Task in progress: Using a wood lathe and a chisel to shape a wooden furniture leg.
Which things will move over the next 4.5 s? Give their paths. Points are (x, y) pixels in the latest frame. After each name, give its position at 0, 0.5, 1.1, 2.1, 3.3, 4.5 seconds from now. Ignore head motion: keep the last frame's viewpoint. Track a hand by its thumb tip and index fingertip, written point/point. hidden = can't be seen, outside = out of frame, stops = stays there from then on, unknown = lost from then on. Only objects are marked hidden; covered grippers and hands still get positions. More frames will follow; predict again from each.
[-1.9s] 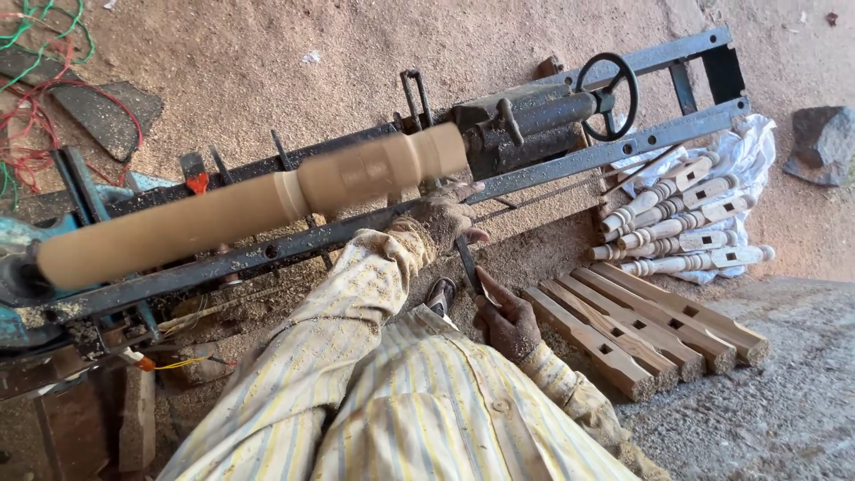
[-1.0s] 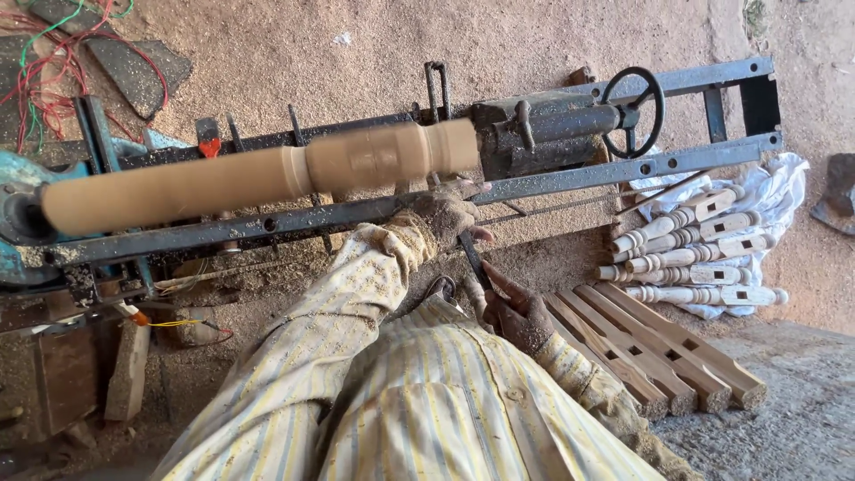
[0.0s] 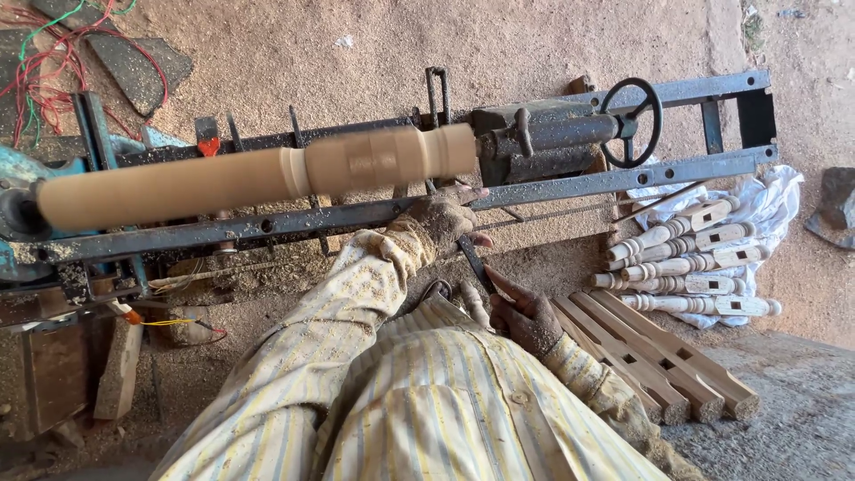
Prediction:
narrow steel turning chisel: (474, 262) (473, 260) (473, 261) (469, 261) (471, 257) (561, 200)
left hand: (443, 268)/(444, 232) (438, 272)/(443, 235) (438, 272)/(448, 234) (434, 273)/(449, 237) (469, 266)/(489, 229) (328, 361)/(314, 356)
right hand: (493, 303)/(485, 271) (492, 303)/(488, 269) (489, 302)/(486, 272) (476, 301)/(478, 272) (487, 302)/(485, 271) (558, 215)/(578, 201)

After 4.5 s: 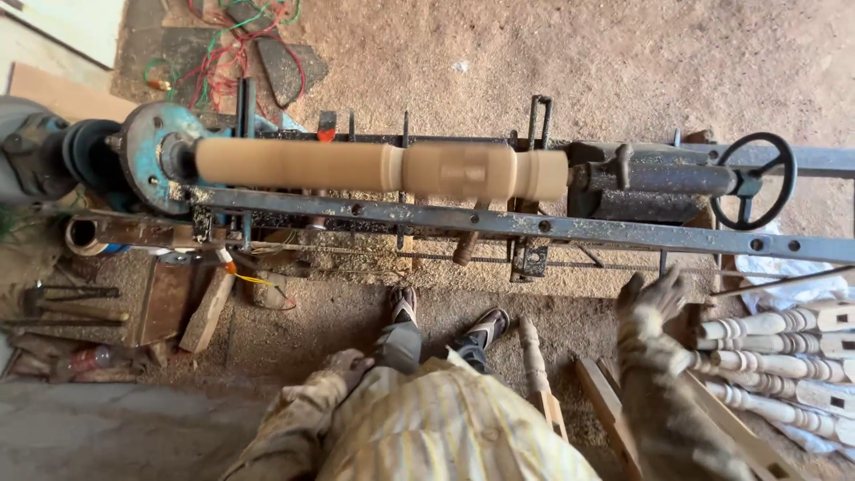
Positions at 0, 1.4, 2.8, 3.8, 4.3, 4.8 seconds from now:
flat steel skew chisel: (402, 198) (347, 194) (511, 353) (515, 270) (507, 263) (516, 262)
left hand: (373, 364)/(361, 357) (300, 343)/(296, 336) (526, 287)/(524, 309) (540, 296)/(568, 256) (536, 283)/(560, 248) (541, 288)/(557, 258)
right hand: (636, 279)/(661, 269) (386, 249)/(395, 254) (514, 368)/(502, 362) (516, 328)/(529, 299) (520, 323)/(521, 288) (513, 322)/(528, 293)

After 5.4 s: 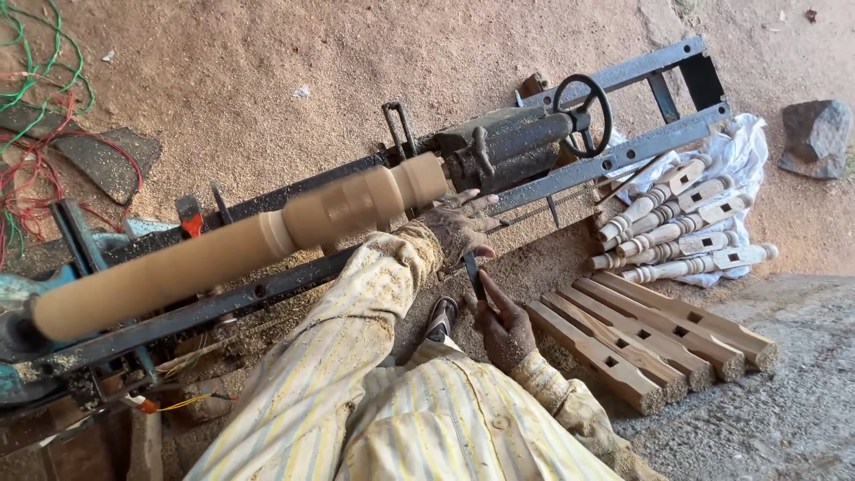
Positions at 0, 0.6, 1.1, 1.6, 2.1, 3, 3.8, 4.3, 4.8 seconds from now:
right hand: (480, 306)/(482, 276) (493, 297)/(482, 266) (484, 304)/(479, 271) (476, 303)/(478, 274) (483, 303)/(482, 270) (483, 303)/(475, 272) (472, 304)/(477, 274) (477, 305)/(472, 274) (475, 302)/(465, 272)

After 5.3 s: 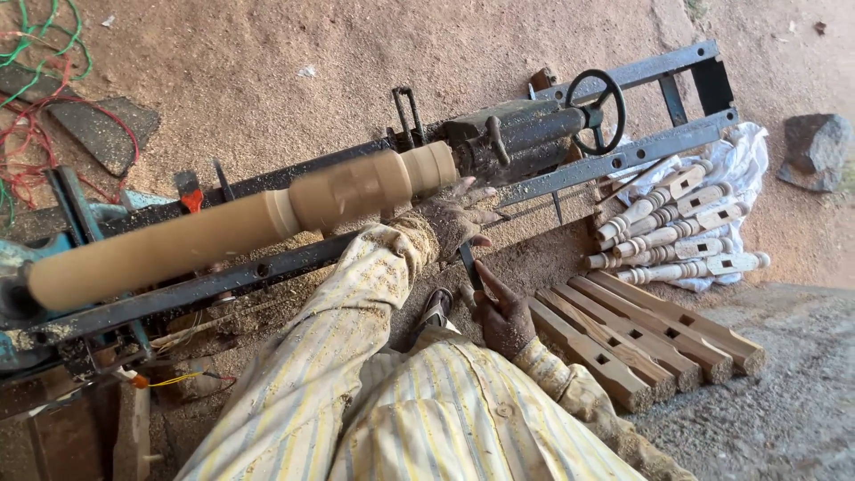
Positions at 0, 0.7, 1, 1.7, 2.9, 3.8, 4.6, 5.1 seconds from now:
left hand: (488, 250)/(499, 216) (494, 250)/(498, 221) (492, 252)/(500, 216) (488, 249)/(498, 208) (481, 258)/(493, 220) (451, 278)/(459, 238) (484, 260)/(492, 220) (473, 242)/(486, 202)

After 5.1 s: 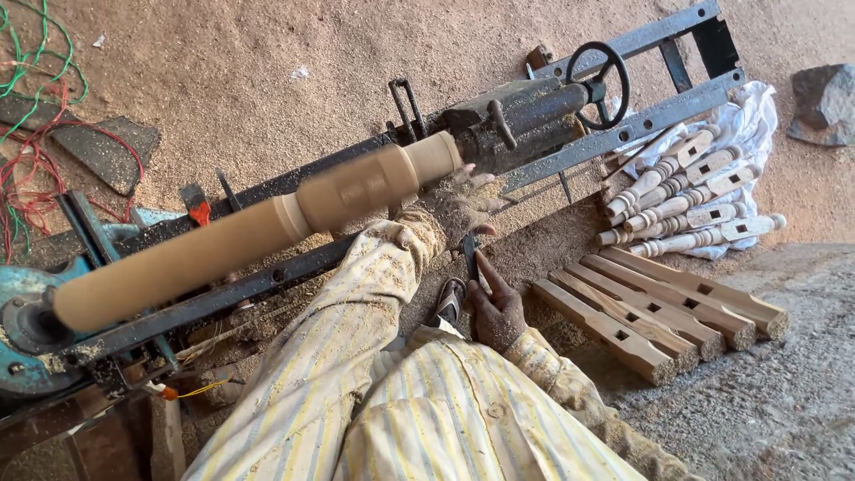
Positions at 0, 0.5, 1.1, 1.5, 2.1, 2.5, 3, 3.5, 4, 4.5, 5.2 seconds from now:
flat steel skew chisel: (470, 255) (496, 239) (494, 239) (490, 240) (499, 229) (496, 230) (494, 226) (491, 227) (494, 224) (497, 222) (498, 215)
left hand: (465, 231)/(475, 190) (501, 239)/(502, 203) (489, 241)/(497, 208) (488, 242)/(496, 210) (491, 241)/(494, 210) (484, 247)/(498, 217) (483, 246)/(497, 216) (488, 242)/(497, 213) (478, 258)/(502, 226) (470, 253)/(503, 220) (479, 254)/(507, 222)
right hand: (472, 286)/(475, 256) (502, 276)/(497, 246) (495, 285)/(486, 254) (485, 283)/(481, 252) (493, 279)/(489, 246) (489, 286)/(482, 252) (484, 283)/(478, 252) (483, 280)/(480, 249) (478, 280)/(479, 253) (481, 281)/(478, 248) (481, 273)/(480, 241)

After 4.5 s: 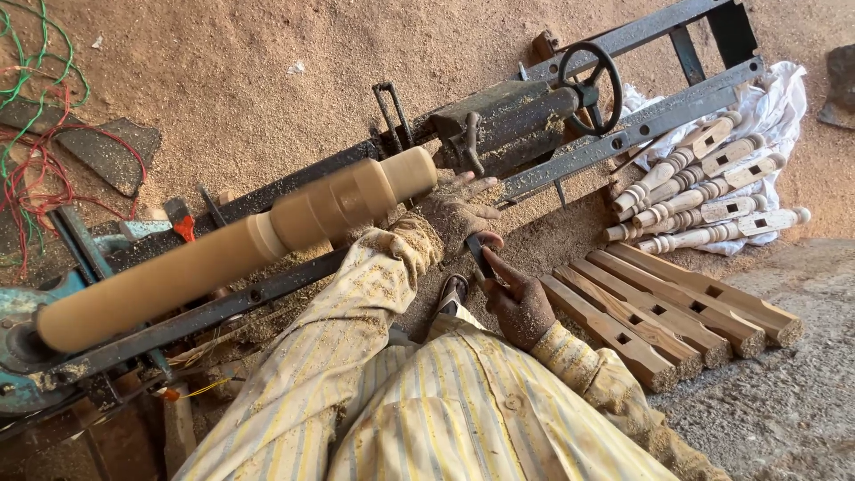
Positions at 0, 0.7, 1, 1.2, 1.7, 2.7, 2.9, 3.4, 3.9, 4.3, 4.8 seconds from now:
narrow steel turning chisel: (558, 191) (558, 191) (558, 191) (558, 191) (558, 191) (558, 191) (558, 191) (558, 191) (558, 191) (568, 170) (585, 229)
flat steel skew chisel: (477, 254) (479, 248) (482, 249) (485, 249) (488, 249) (497, 263) (548, 283) (467, 215) (452, 213) stops
left hand: (475, 254)/(509, 221) (485, 255)/(514, 223) (482, 258)/(509, 229) (488, 254)/(505, 231) (499, 246)/(499, 212) (478, 294)/(486, 257) (406, 417)/(409, 378) (489, 375)/(497, 337) (471, 321)/(460, 311) (556, 319)/(525, 319) (523, 339)/(492, 340)
right hand: (484, 285)/(482, 251) (484, 277)/(484, 244) (485, 275)/(484, 243) (491, 278)/(487, 245) (506, 282)/(496, 251) (520, 312)/(522, 294) (565, 321)/(570, 311) (473, 236)/(476, 226) (557, 187)/(590, 170) (578, 172)/(560, 171) (583, 269)/(570, 276)

